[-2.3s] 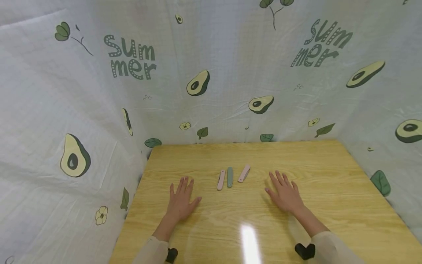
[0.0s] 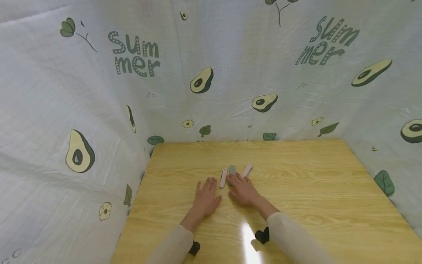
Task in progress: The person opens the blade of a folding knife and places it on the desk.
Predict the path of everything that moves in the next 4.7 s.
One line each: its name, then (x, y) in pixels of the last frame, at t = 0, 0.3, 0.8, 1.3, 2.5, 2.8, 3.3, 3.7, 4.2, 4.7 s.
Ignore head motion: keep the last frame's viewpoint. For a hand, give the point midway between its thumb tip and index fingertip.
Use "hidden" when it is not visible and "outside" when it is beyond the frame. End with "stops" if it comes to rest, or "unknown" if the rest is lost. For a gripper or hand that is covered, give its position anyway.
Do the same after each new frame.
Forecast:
pink folding knife: (223, 178) (223, 178) (224, 175) (223, 181) (218, 190) (221, 194) (226, 199) (231, 199) (234, 200) (236, 196)
right hand: (230, 186) (227, 187) (225, 191) (224, 197) (226, 193) (229, 195) (234, 202) (238, 202) (240, 203) (241, 199)

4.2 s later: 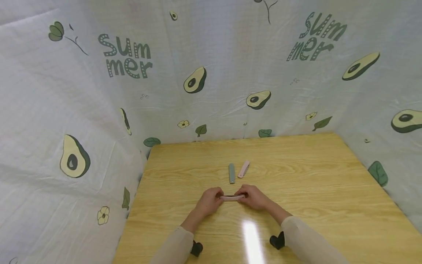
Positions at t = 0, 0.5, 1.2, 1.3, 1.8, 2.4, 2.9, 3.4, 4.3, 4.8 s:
left hand: (225, 201) (228, 198) (231, 194) (230, 195) (232, 196) (231, 196) (231, 196) (233, 199) stops
right hand: (238, 200) (239, 196) (235, 192) (233, 193) (234, 193) (235, 194) (237, 194) (236, 198) (236, 196) (236, 193)

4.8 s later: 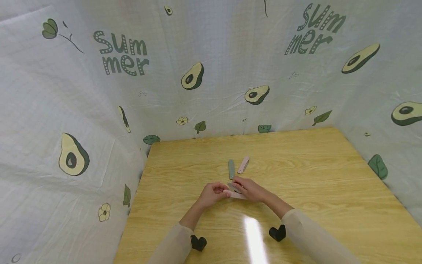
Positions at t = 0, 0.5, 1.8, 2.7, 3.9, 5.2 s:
pink folding knife: (235, 194) (235, 194) (232, 189) (232, 182) stops
left hand: (231, 195) (231, 195) (219, 189) (218, 185) stops
right hand: (235, 189) (233, 188) (254, 184) (256, 178) stops

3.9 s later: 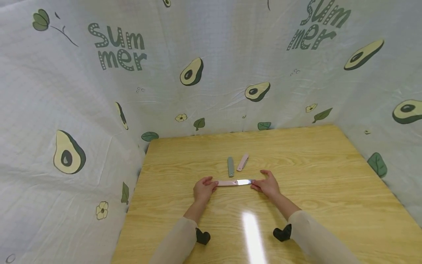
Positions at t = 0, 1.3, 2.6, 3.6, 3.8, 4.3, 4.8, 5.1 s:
left hand: (216, 182) (215, 181) (229, 171) (227, 167) (227, 167) (230, 168) (227, 170) (227, 171)
right hand: (259, 178) (258, 178) (237, 164) (234, 165) (234, 166) (233, 169) (233, 172) (236, 171)

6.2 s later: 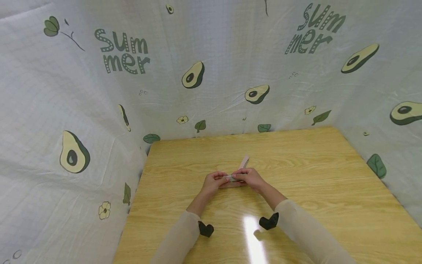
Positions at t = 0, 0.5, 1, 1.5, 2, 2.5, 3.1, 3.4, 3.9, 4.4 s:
left hand: (230, 179) (230, 180) (230, 180) (230, 180) (232, 180) (232, 181) (228, 180) (224, 178) (220, 175) (220, 176)
right hand: (234, 177) (233, 178) (233, 177) (232, 177) (233, 173) (234, 170) (247, 165) (253, 167) (256, 170) (258, 170)

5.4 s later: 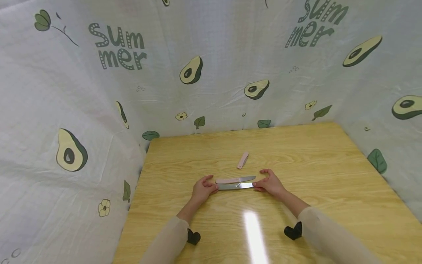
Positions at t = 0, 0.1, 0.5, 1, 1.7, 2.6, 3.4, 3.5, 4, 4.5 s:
pink folding knife: (243, 161) (243, 161) (243, 161) (243, 161) (243, 161) (242, 159) (239, 159) (238, 159) (234, 160) (231, 164)
left hand: (217, 184) (216, 183) (216, 183) (218, 183) (219, 183) (231, 159) (238, 163) (239, 163) (233, 159) (227, 161)
right hand: (260, 180) (259, 179) (258, 176) (258, 175) (259, 175) (257, 153) (250, 160) (249, 161) (245, 161) (243, 163)

